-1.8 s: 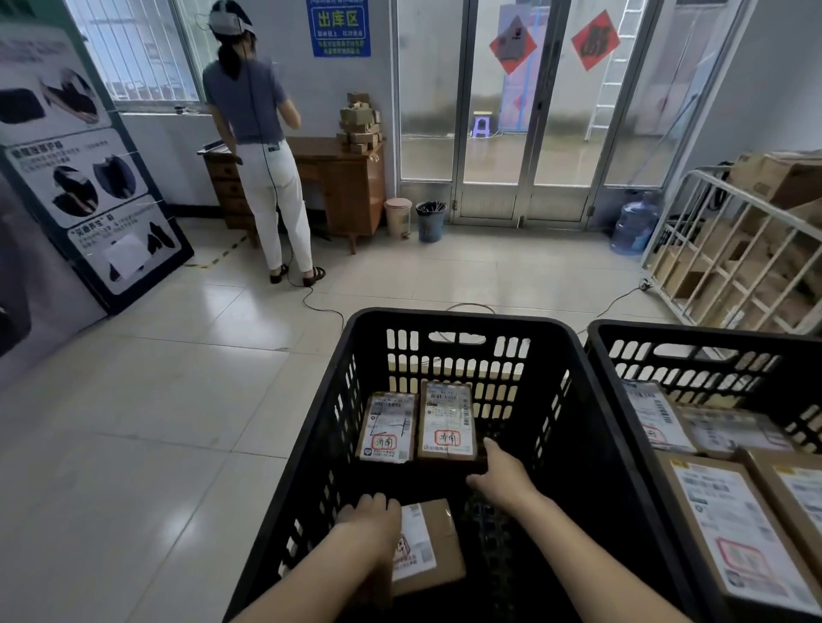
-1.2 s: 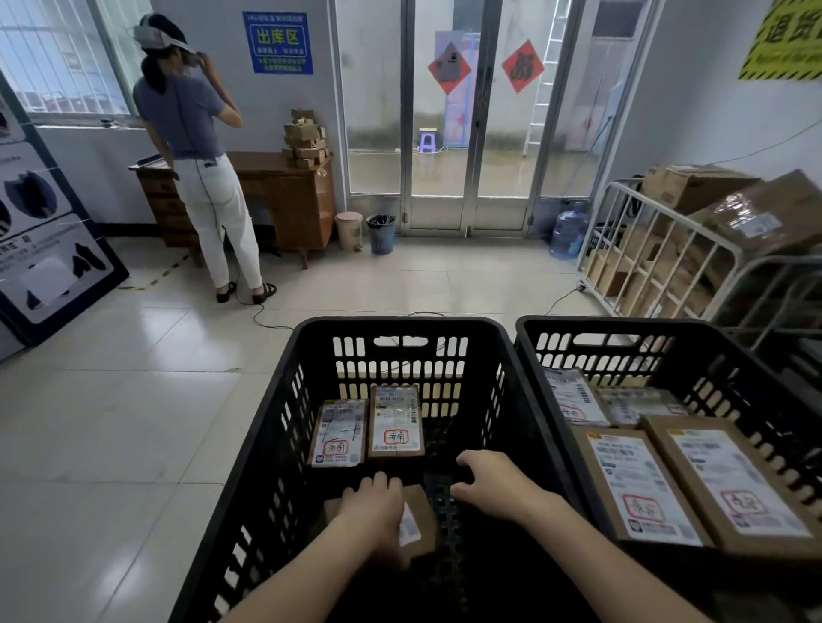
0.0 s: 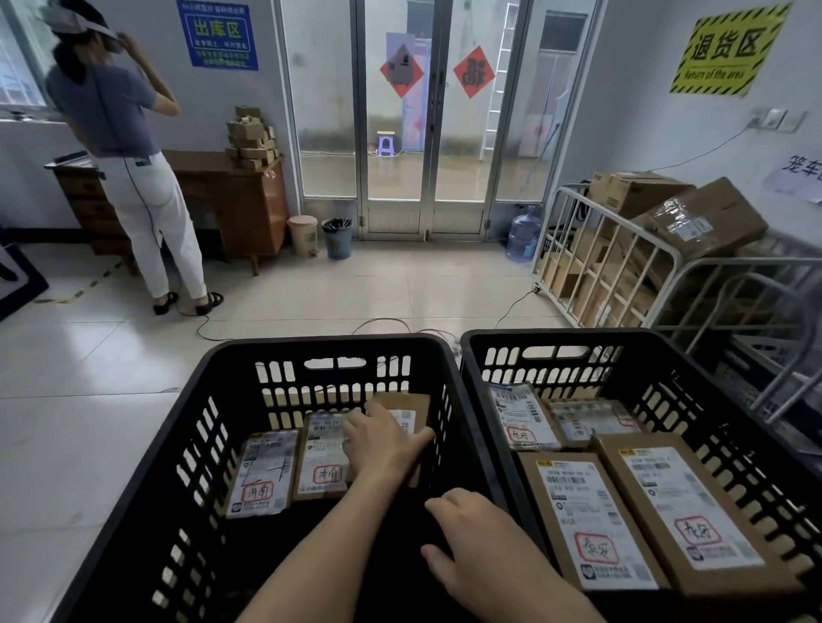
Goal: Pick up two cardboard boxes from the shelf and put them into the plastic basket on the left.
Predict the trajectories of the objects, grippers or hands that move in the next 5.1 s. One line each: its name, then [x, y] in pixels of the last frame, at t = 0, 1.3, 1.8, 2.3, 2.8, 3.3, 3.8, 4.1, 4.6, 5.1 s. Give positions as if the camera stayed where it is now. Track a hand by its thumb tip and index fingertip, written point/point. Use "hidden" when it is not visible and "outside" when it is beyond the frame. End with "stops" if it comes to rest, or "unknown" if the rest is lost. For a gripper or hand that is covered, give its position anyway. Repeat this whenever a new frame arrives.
small brown cardboard box with white label: [398, 434] [400, 455] [400, 455] [400, 455] [400, 455] hidden hidden hidden hidden hidden
left hand: [429, 425]/[369, 406] [308, 496]/[332, 439] [321, 508]/[332, 441] [344, 562]/[350, 458] outside unknown
right hand: [414, 532]/[415, 494] [403, 570]/[394, 484] [394, 492]/[387, 441] [385, 574]/[398, 471] outside unknown

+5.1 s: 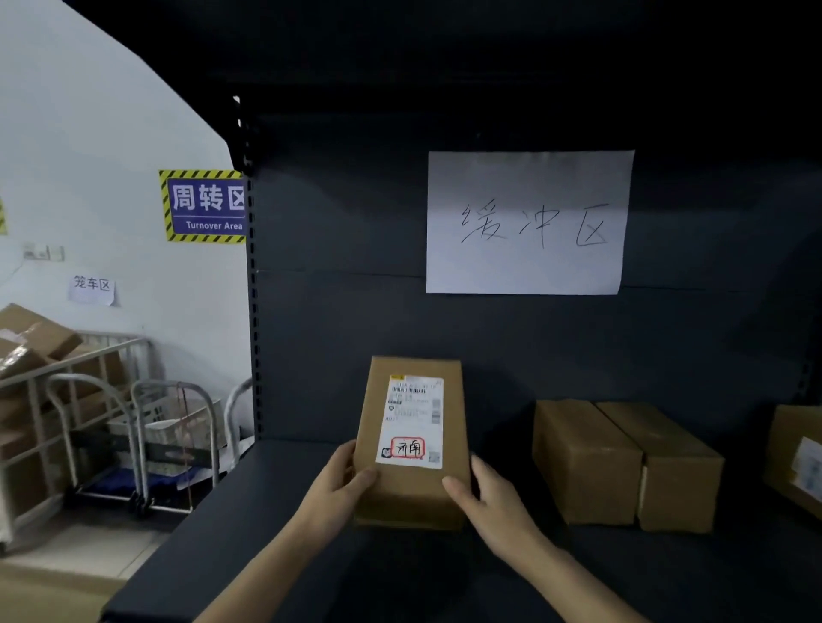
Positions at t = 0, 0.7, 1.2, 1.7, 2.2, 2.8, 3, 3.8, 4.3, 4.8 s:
small cardboard box with scribbled label: [586, 460] [586, 460] [586, 460] [592, 459] [548, 464] [558, 448] [562, 452] [578, 488] [551, 477] [507, 462]
left hand: [378, 465]/[371, 440] [392, 520]/[356, 465] [539, 520]/[518, 457] [619, 478]/[604, 412] [544, 496]/[510, 433] [546, 487]/[514, 428] [543, 501]/[519, 449] [549, 557]/[530, 499] [490, 554]/[479, 517] [379, 512]/[335, 441]
right hand: [439, 478]/[439, 454] [459, 522]/[477, 453] [603, 511]/[602, 453] [668, 514]/[664, 466] [602, 505]/[602, 463] [586, 491]/[592, 462] [591, 516]/[606, 490] [626, 577]/[623, 524] [567, 527]/[572, 486] [518, 516]/[526, 469]

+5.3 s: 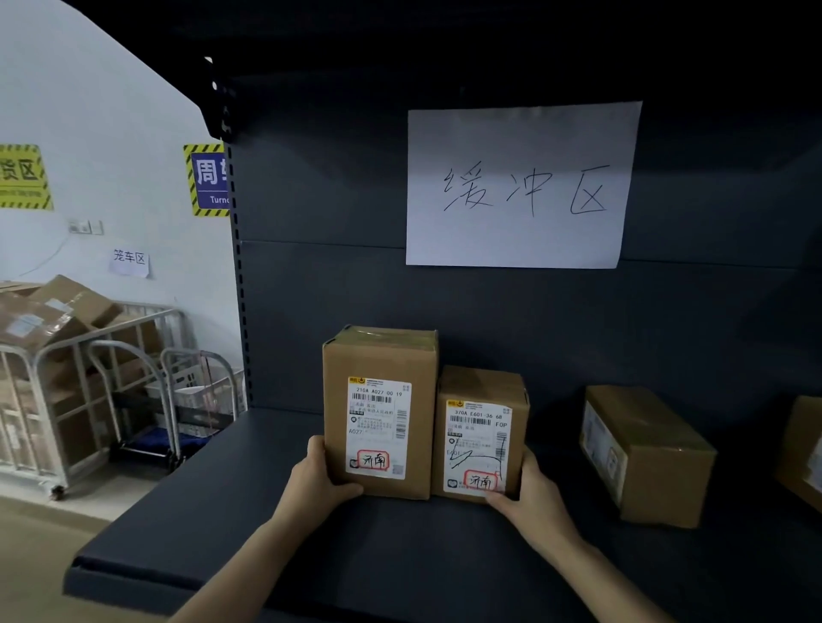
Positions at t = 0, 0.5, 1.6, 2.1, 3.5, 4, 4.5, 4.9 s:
large cardboard box with white label: [380, 412] [383, 406] outside hidden hidden hidden hidden hidden
small cardboard box with scribbled label: [480, 433] [494, 426] outside hidden hidden hidden hidden hidden
left hand: [361, 487]/[338, 451] [355, 489]/[345, 438] outside unknown
right hand: [485, 493]/[506, 436] [504, 491]/[515, 430] outside unknown

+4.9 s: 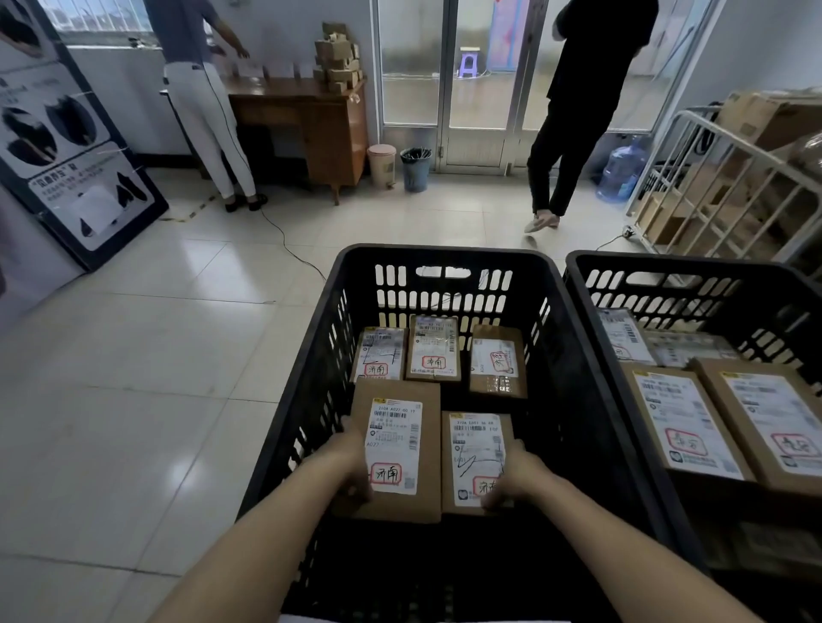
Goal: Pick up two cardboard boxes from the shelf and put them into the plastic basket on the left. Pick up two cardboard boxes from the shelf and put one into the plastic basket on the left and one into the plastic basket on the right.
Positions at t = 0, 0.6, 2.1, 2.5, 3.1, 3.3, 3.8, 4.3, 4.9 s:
large cardboard box with white label: [394, 450] [398, 442] [389, 519] [389, 519] hidden hidden hidden hidden hidden
small cardboard box with scribbled label: [478, 460] [476, 448] [494, 512] [494, 512] hidden hidden hidden hidden hidden
left hand: [370, 499]/[343, 420] [364, 508]/[373, 413] [493, 529]/[498, 418] outside/[755, 578] unknown
right hand: [479, 511]/[505, 457] [478, 489]/[462, 428] [558, 552]/[569, 454] outside unknown

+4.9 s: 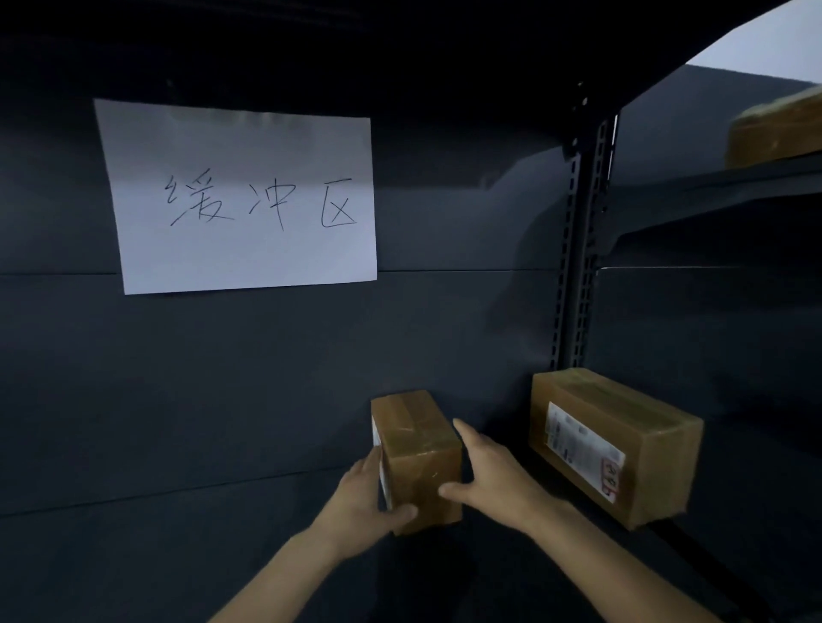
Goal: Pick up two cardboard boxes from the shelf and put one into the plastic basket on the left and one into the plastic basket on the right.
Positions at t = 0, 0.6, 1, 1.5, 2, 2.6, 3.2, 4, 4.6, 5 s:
small cardboard box with green-edged label: [416, 459] [438, 464] [461, 471] [465, 471] [465, 471] [465, 471] [465, 471] [451, 475] [454, 452] [435, 460]
large long cardboard box with white label: [614, 443] [614, 443] [614, 443] [608, 442] [594, 439] [517, 452] [531, 460] [517, 464] [525, 433] [504, 426]
left hand: [421, 502]/[394, 440] [478, 477]/[464, 421] [494, 490]/[476, 425] [579, 479]/[554, 413] [668, 500]/[604, 415] [583, 451]/[589, 393] [569, 480]/[561, 406] [442, 463]/[427, 456] [448, 510]/[415, 442] [427, 527]/[401, 451]
right hand: [434, 483]/[448, 408] [478, 508]/[476, 487] [495, 509]/[487, 475] [615, 423]/[610, 385] [679, 479]/[676, 411] [599, 503]/[607, 481] [604, 488]/[603, 439] [579, 503]/[561, 451] [590, 525]/[598, 434] [576, 528]/[589, 438]

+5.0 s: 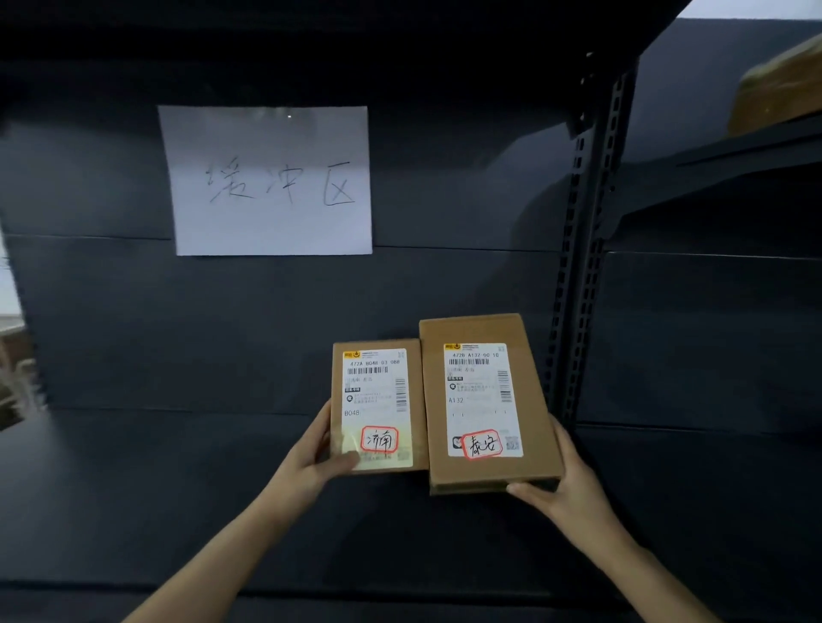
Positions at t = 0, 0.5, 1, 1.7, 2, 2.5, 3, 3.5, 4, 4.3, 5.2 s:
small cardboard box with green-edged label: [378, 407] [184, 434] outside hidden hidden hidden hidden hidden hidden hidden hidden
large long cardboard box with white label: [487, 401] [336, 399] outside hidden hidden hidden hidden hidden outside outside outside
left hand: [360, 459]/[353, 397] [161, 507]/[152, 421] outside unknown
right hand: [504, 491]/[528, 411] [359, 494]/[382, 410] outside unknown

